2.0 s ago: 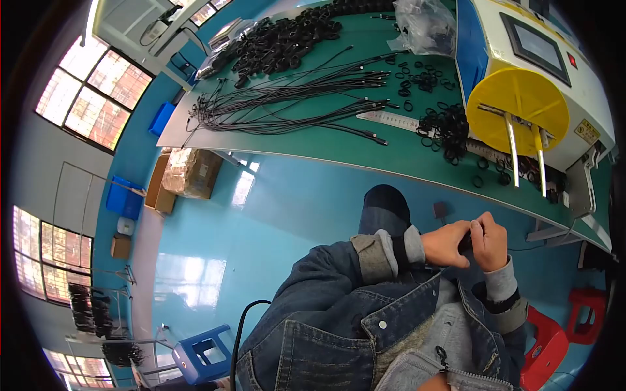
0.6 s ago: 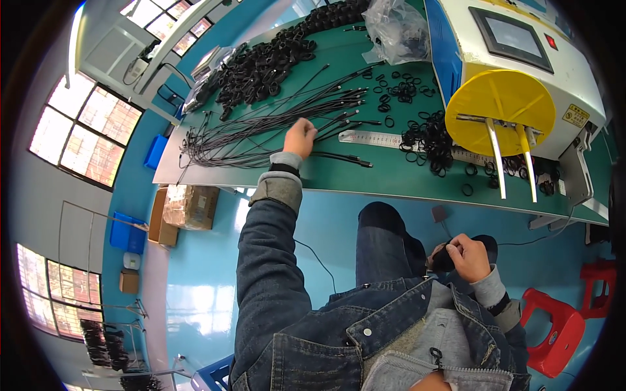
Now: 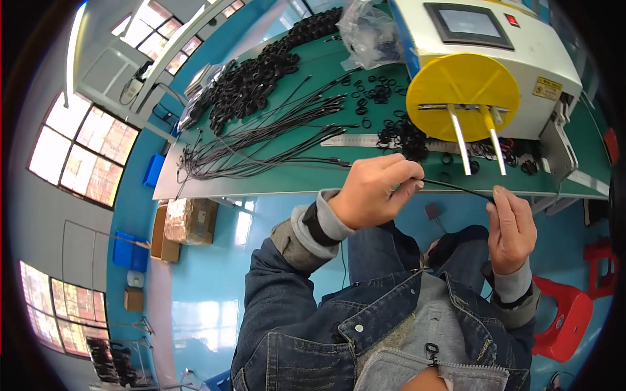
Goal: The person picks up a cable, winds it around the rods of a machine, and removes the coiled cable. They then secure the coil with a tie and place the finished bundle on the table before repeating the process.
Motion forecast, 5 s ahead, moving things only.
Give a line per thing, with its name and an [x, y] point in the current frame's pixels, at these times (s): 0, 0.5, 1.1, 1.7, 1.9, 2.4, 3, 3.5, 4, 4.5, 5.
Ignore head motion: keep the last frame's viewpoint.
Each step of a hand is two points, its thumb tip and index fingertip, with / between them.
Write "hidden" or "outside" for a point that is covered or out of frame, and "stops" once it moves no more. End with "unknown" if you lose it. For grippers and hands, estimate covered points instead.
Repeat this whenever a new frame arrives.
black cable: [435, 183] [468, 123] [455, 114] [467, 129] [468, 133] [478, 135] [466, 135] [475, 142] [480, 146] [487, 170] [456, 229]
left hand: [413, 187]/[417, 180] [448, 131]/[448, 125] [434, 121]/[434, 112] [435, 148]/[435, 133] [443, 154]/[444, 140] [474, 155]/[477, 143] [467, 153]/[447, 108] [472, 153]/[469, 132] [475, 151]/[473, 141] [482, 183]/[481, 165] [461, 240]/[467, 214]
right hand: [491, 205]/[499, 187] [493, 140]/[500, 140] [496, 168]/[498, 167] [483, 198]/[484, 199] [484, 199]/[484, 198] [482, 160]/[487, 156] [465, 156]/[486, 111] [465, 154]/[484, 126] [473, 150]/[480, 149] [481, 170]/[482, 171] [458, 223]/[461, 216]

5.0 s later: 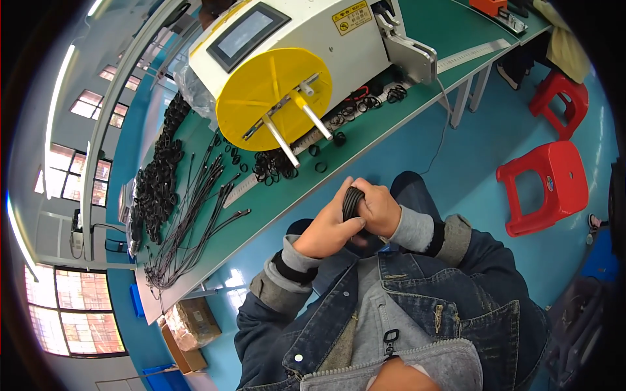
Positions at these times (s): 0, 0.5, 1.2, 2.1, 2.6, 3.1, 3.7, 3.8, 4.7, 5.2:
black cable: [351, 203] [354, 219] [313, 208] [337, 211] [313, 212] [339, 216] [315, 221] [242, 209] hidden hidden
black cable: hidden hidden hidden hidden hidden hidden hidden hidden [205, 198] [293, 128]
thin black tie: [321, 167] [321, 167] [316, 174] [334, 199] [313, 210] hidden hidden hidden hidden hidden
left hand: [357, 211]/[354, 183] [366, 232]/[361, 228] [336, 209]/[335, 210] [356, 228]/[353, 220] [311, 215]/[333, 195] [354, 238]/[349, 210] [324, 221]/[319, 219] [257, 204]/[257, 207] [209, 206]/[205, 198] [272, 151]/[269, 143]
right hand: [351, 196]/[351, 189] [355, 225]/[357, 214] [316, 174]/[319, 169] [343, 212]/[329, 198] [346, 184]/[345, 186] [327, 208]/[335, 197] [311, 223]/[320, 212] [316, 219]/[323, 210] [328, 204]/[322, 190] [342, 116]/[338, 105]

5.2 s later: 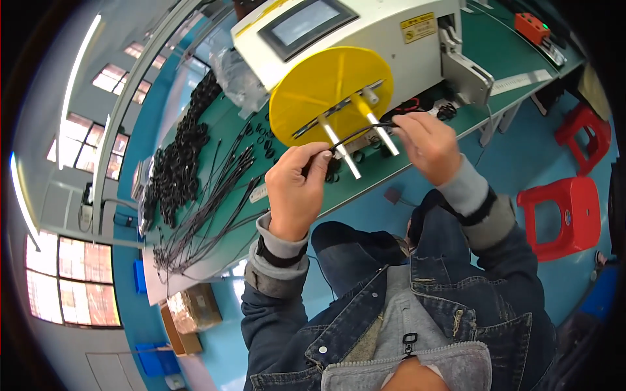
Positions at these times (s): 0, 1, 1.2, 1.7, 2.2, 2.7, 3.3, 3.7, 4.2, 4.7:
black cable: [350, 137] [332, 117] [338, 125] [350, 128] [356, 131] [353, 132] [370, 132] [390, 188] [391, 235] [390, 241]
left hand: [326, 158]/[323, 148] [312, 148]/[307, 138] [320, 156]/[314, 144] [338, 160]/[331, 147] [357, 152]/[345, 136] [355, 151]/[318, 114] [365, 144]/[356, 142] [392, 209]/[382, 202] [406, 251]/[392, 203] [404, 266]/[401, 253]
right hand: [401, 131]/[400, 120] [408, 148]/[410, 146] [410, 158]/[411, 156] [403, 162]/[404, 159] [378, 144]/[383, 123] [365, 148]/[366, 92] [368, 142]/[369, 123] [391, 191]/[389, 177] [390, 234]/[392, 221] [388, 244]/[386, 231]

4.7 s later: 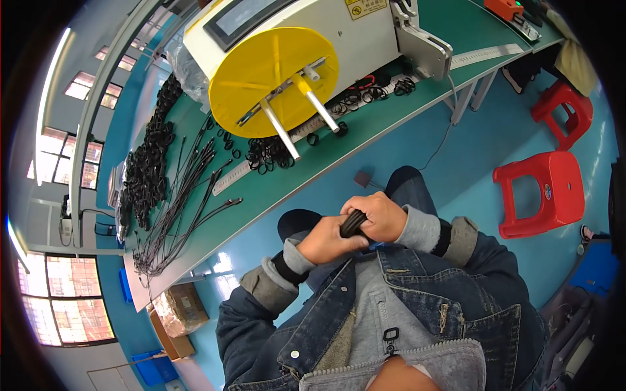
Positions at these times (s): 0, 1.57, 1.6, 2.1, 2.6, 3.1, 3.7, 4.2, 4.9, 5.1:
black cable: [352, 223] [300, 195] [301, 197] [329, 202] [323, 205] [335, 214] [159, 193] hidden hidden hidden
black cable: hidden hidden hidden hidden hidden hidden hidden [179, 198] [328, 172] [328, 157]
thin black tie: [313, 140] [332, 210] [334, 213] [336, 190] [336, 211] hidden hidden hidden hidden hidden
left hand: [368, 248]/[365, 235] [328, 199]/[324, 194] [326, 199]/[322, 194] [346, 207]/[338, 201] [346, 216]/[335, 190] [366, 217]/[348, 199] [171, 186]/[171, 186] [187, 196]/[184, 195] [313, 187]/[314, 181] [314, 173]/[316, 169]
right hand: [351, 226]/[348, 212] [348, 212]/[350, 221] [349, 218]/[352, 226] [347, 206]/[335, 186] [345, 209]/[342, 195] [323, 213]/[331, 198] [323, 215]/[328, 211] [332, 217]/[336, 214] [378, 167]/[371, 151] [373, 123]/[366, 110]

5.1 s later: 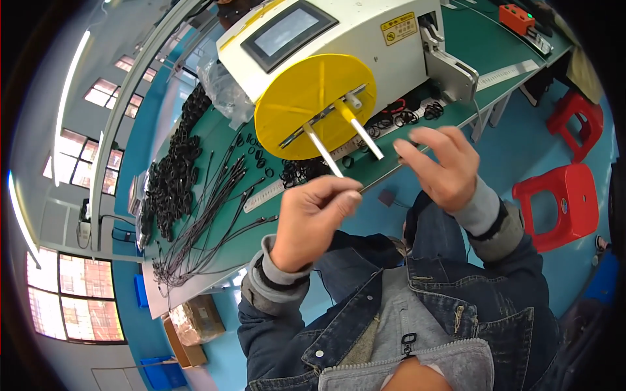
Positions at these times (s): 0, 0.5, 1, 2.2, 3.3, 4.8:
black cable: [372, 184] [325, 124] [327, 123] [335, 131] [343, 135] [379, 221]
right hand: [412, 152]/[408, 141] [358, 116]/[360, 107] [413, 156]/[416, 155] [410, 183]/[413, 183] [356, 148]/[361, 95] [384, 215]/[388, 204]

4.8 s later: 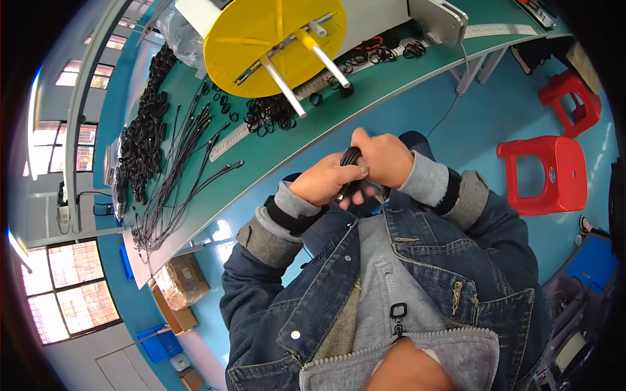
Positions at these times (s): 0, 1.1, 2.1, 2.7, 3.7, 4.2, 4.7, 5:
black cable: [351, 164] [355, 182] [334, 152] [342, 165] [363, 166] [341, 168] [329, 170] [321, 172]
thin black tie: hidden hidden [354, 153] [377, 155] [362, 170] [347, 170] [331, 170] [322, 171]
left hand: [371, 175]/[372, 172] [368, 193]/[368, 188] [355, 160]/[353, 147] [365, 172]/[360, 162] [376, 177]/[356, 150] [367, 181]/[354, 158] [371, 182]/[369, 182] [305, 166]/[339, 158]
right hand: [357, 158]/[362, 146] [355, 180]/[348, 165] [361, 150]/[358, 157] [387, 160]/[379, 165] [366, 190]/[354, 148] [362, 151]/[364, 148] [337, 168]/[363, 160] [361, 134]/[367, 144]

